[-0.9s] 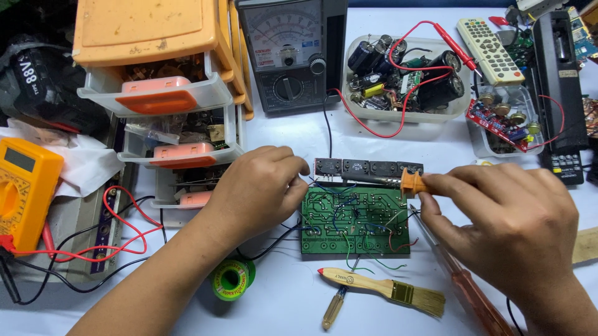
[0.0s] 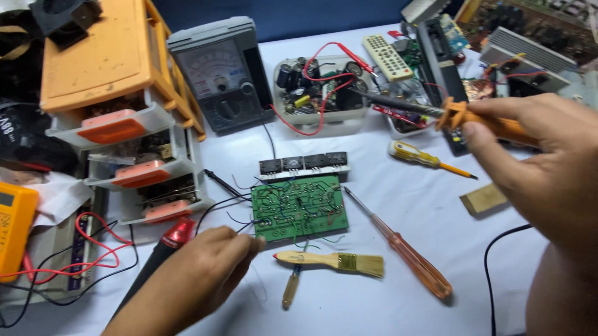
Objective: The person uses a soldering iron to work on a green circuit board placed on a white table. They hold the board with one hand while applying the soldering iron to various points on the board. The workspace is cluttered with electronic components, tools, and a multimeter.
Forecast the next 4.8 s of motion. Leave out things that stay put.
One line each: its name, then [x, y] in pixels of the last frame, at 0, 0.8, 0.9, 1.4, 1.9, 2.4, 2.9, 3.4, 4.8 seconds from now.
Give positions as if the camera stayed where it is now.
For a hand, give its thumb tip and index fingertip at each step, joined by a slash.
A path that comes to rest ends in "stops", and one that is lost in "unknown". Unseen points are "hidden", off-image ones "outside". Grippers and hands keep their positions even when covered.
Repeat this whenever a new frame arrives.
orange-handled soldering iron: [455, 115] [554, 211] [549, 215] [546, 223] [540, 215] stops
heatsink with four black transistors: [304, 166] [304, 166] [304, 166] [304, 166] [304, 166] [304, 166] [310, 150] [315, 144] [315, 144]
long screwdriver with translucent red handle: [396, 242] [396, 242] [396, 242] [396, 242] [396, 242] [396, 242] [396, 242] [396, 242] [408, 235]
thin solder wire: [259, 275] [266, 268] [266, 268] [271, 274] [242, 302] stops
left hand: [256, 255]/[251, 253] [251, 281]/[259, 266] [251, 279]/[259, 265] [262, 278]/[269, 265] [244, 239]/[250, 216] [275, 240]/[282, 222] [272, 241]/[272, 240] [274, 243]/[273, 242] [262, 243]/[263, 225]
right hand: [472, 119]/[475, 98] [565, 230]/[575, 213] [559, 238]/[570, 220] [556, 244]/[565, 224] [541, 241]/[559, 227] [355, 173]/[343, 155] [349, 147]/[343, 138] [356, 155]/[356, 137] [397, 218]/[398, 193]

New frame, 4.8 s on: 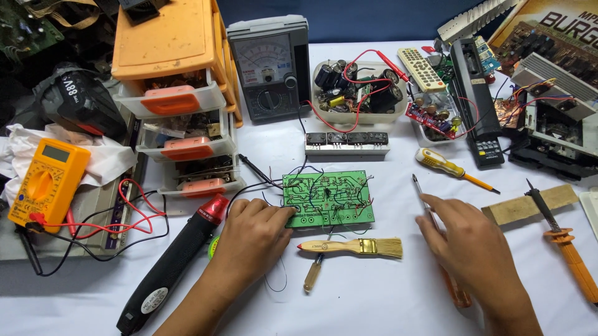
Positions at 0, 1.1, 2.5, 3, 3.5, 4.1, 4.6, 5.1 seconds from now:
orange-handled soldering iron: [560, 237] [560, 237] [556, 240] [581, 192] outside [585, 150] outside [569, 222]
left hand: [288, 230]/[291, 212] [285, 241]/[287, 218] [287, 236]/[289, 219] [280, 205]/[283, 189] [333, 148]/[335, 140] [312, 147]/[347, 129] [312, 160]/[326, 137] [314, 159]/[324, 139]
right hand: [422, 219]/[424, 197] [382, 205]/[376, 190] [560, 280]/[579, 253] unknown

